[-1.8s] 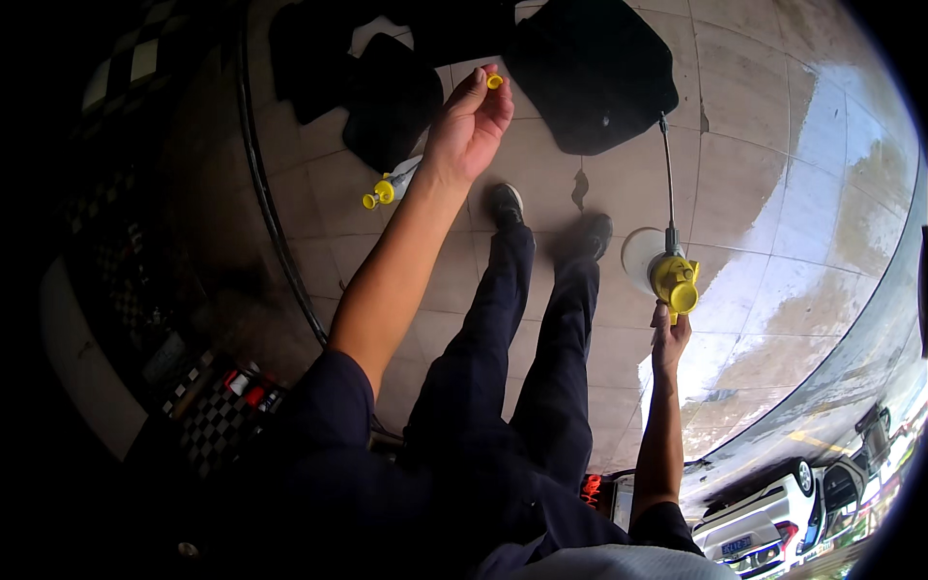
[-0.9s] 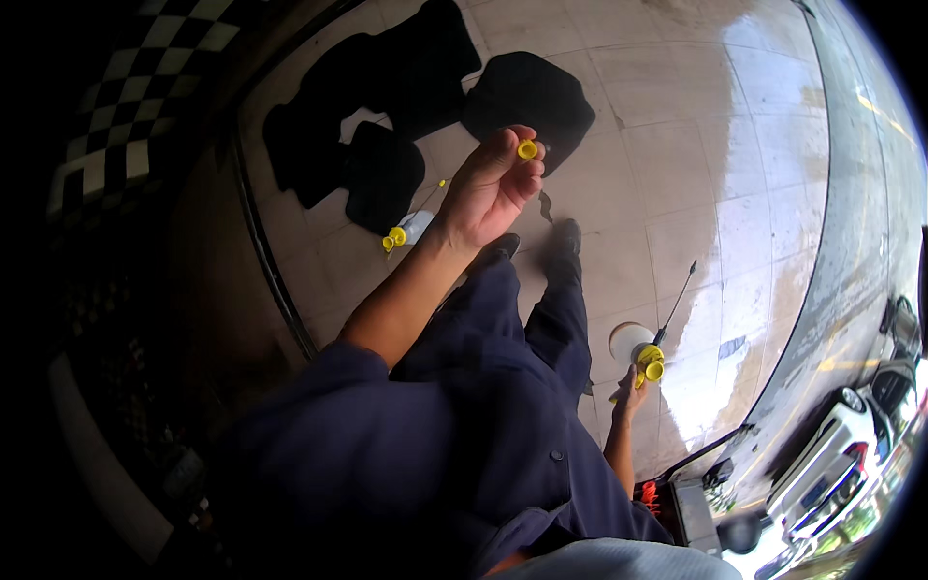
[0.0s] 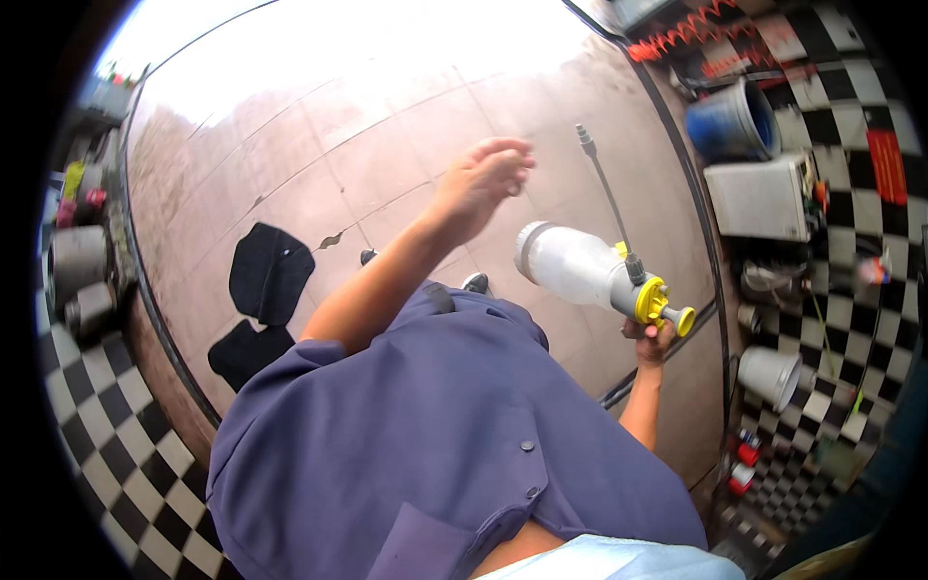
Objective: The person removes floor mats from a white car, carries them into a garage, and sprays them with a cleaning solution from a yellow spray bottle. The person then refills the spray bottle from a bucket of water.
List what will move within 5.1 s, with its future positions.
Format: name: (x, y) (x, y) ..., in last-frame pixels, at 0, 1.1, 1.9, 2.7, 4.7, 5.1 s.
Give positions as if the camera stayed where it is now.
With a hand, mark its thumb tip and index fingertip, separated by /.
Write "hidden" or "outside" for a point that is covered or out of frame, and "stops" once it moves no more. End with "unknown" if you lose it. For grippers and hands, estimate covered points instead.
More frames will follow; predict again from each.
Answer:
pump sprayer with yellow top and brown-stained base: (597, 277) (664, 368) (660, 371) (669, 318) (810, 134) (800, 119)
small yellow nozzle cap: hidden hidden (675, 228) (728, 197) hidden hidden
left hand: (514, 155)/(529, 147) (681, 246)/(691, 258) (681, 209)/(700, 235) (728, 183)/(735, 198) (787, 114)/(785, 113) (791, 115)/(788, 117)
right hand: (653, 333)/(639, 306) (681, 413)/(692, 407) (677, 407)/(681, 406) (675, 348)/(685, 346) (815, 139)/(813, 140) (804, 123)/(802, 125)

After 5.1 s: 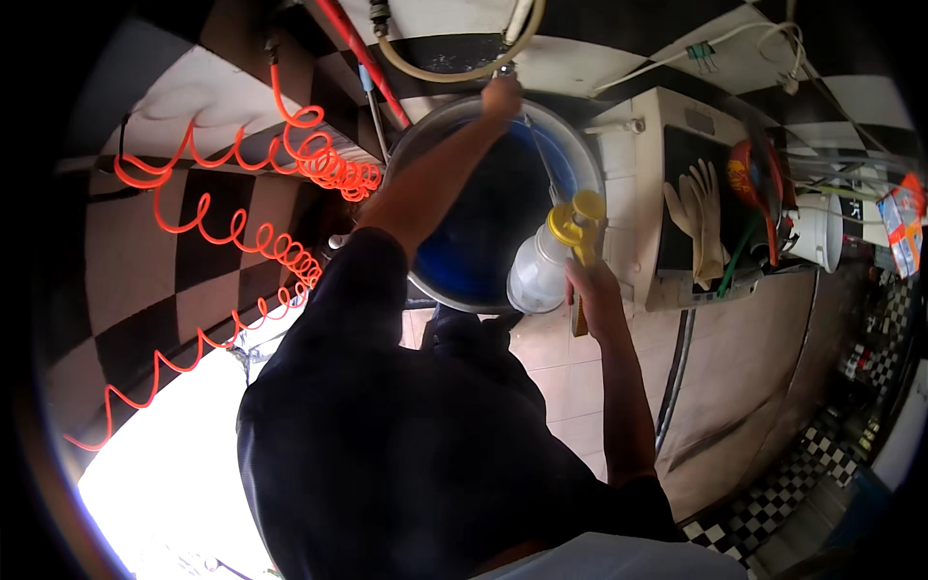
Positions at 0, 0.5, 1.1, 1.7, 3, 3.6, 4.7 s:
pump sprayer with yellow top and brown-stained base: (551, 257) (532, 225) (532, 220) (518, 218) (534, 224) (535, 223) (607, 332)
metal tap handle: (505, 71) (481, 54) (481, 54) (481, 54) (481, 54) (491, 68) hidden
left hand: (512, 75)/(512, 84) (495, 103)/(497, 99) (489, 111)/(494, 106) (490, 105)/(498, 103) (492, 105)/(493, 94) (495, 71)/(492, 82) (510, 187)/(515, 187)
right hand: (570, 264)/(573, 274) (550, 231)/(552, 246) (544, 235)/(548, 243) (537, 230)/(542, 239) (543, 238)/(548, 239) (543, 237)/(548, 240) (619, 361)/(625, 351)

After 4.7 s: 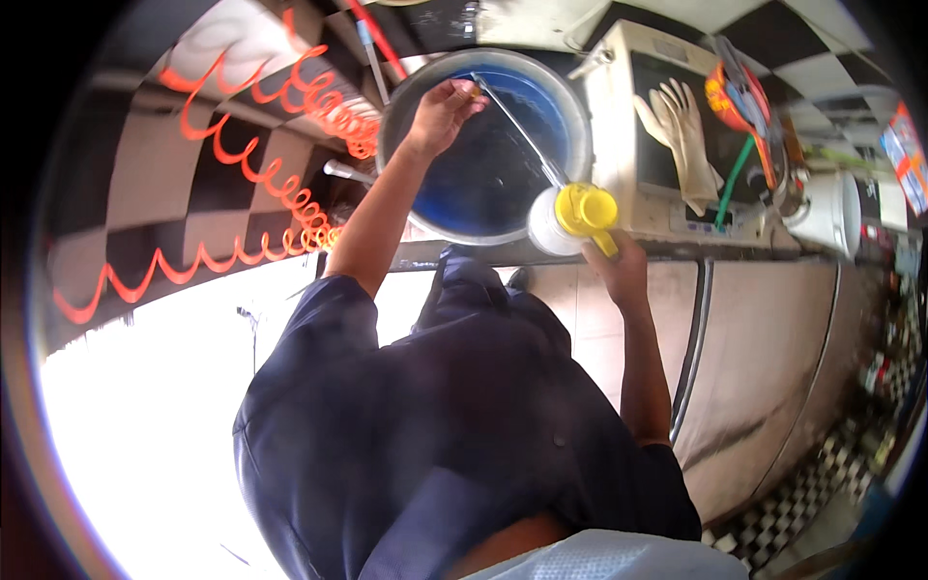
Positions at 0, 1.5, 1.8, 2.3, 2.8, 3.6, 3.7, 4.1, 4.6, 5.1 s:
pump sprayer with yellow top and brown-stained base: (571, 216) (424, 510) (439, 521) (472, 541) (492, 573) outside outside outside stops
small yellow nozzle cap: (476, 97) (346, 530) (389, 556) outside outside outside stops
left hand: (469, 87)/(476, 88) (347, 537)/(341, 531) (393, 558)/(386, 556) outside outside outside stops
right hand: (586, 247)/(595, 242) (438, 506)/(435, 500) (452, 516)/(445, 509) (473, 536)/(470, 531) (492, 571)/(487, 567) outside outside outside stops

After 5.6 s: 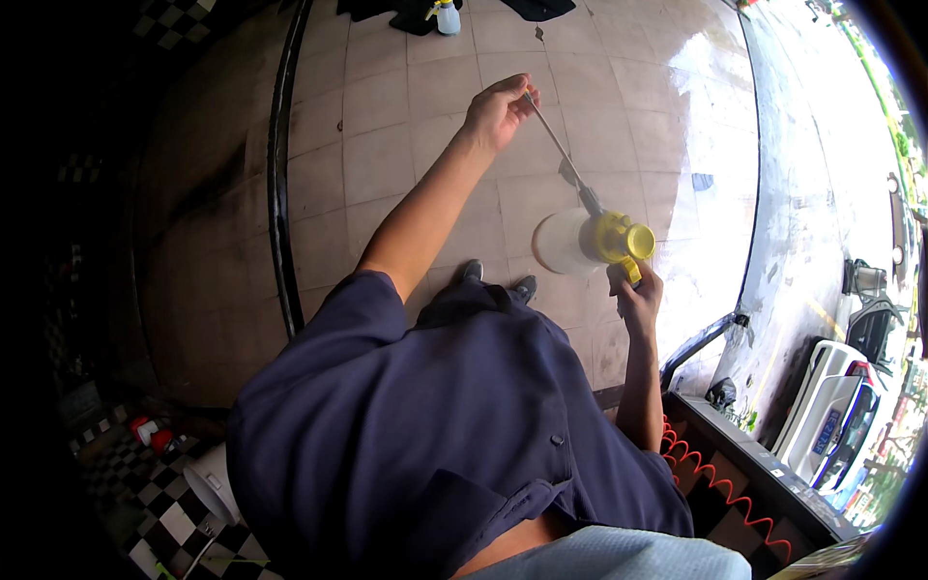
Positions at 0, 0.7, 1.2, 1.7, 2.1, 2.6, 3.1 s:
pump sprayer with yellow top and brown-stained base: (590, 239) (597, 246) (609, 235) (615, 202) (609, 192) (601, 185) (584, 173)
left hand: (520, 82)/(529, 79) (534, 89)/(540, 86) (552, 142)/(552, 136) (533, 190)/(536, 207) (529, 168)/(542, 175) (517, 160)/(531, 166) (511, 153)/(515, 167)
right hand: (616, 272)/(618, 268) (618, 281)/(620, 276) (630, 264)/(629, 272) (650, 227)/(648, 233) (657, 216)/(650, 221) (640, 212)/(643, 215) (580, 211)/(596, 208)

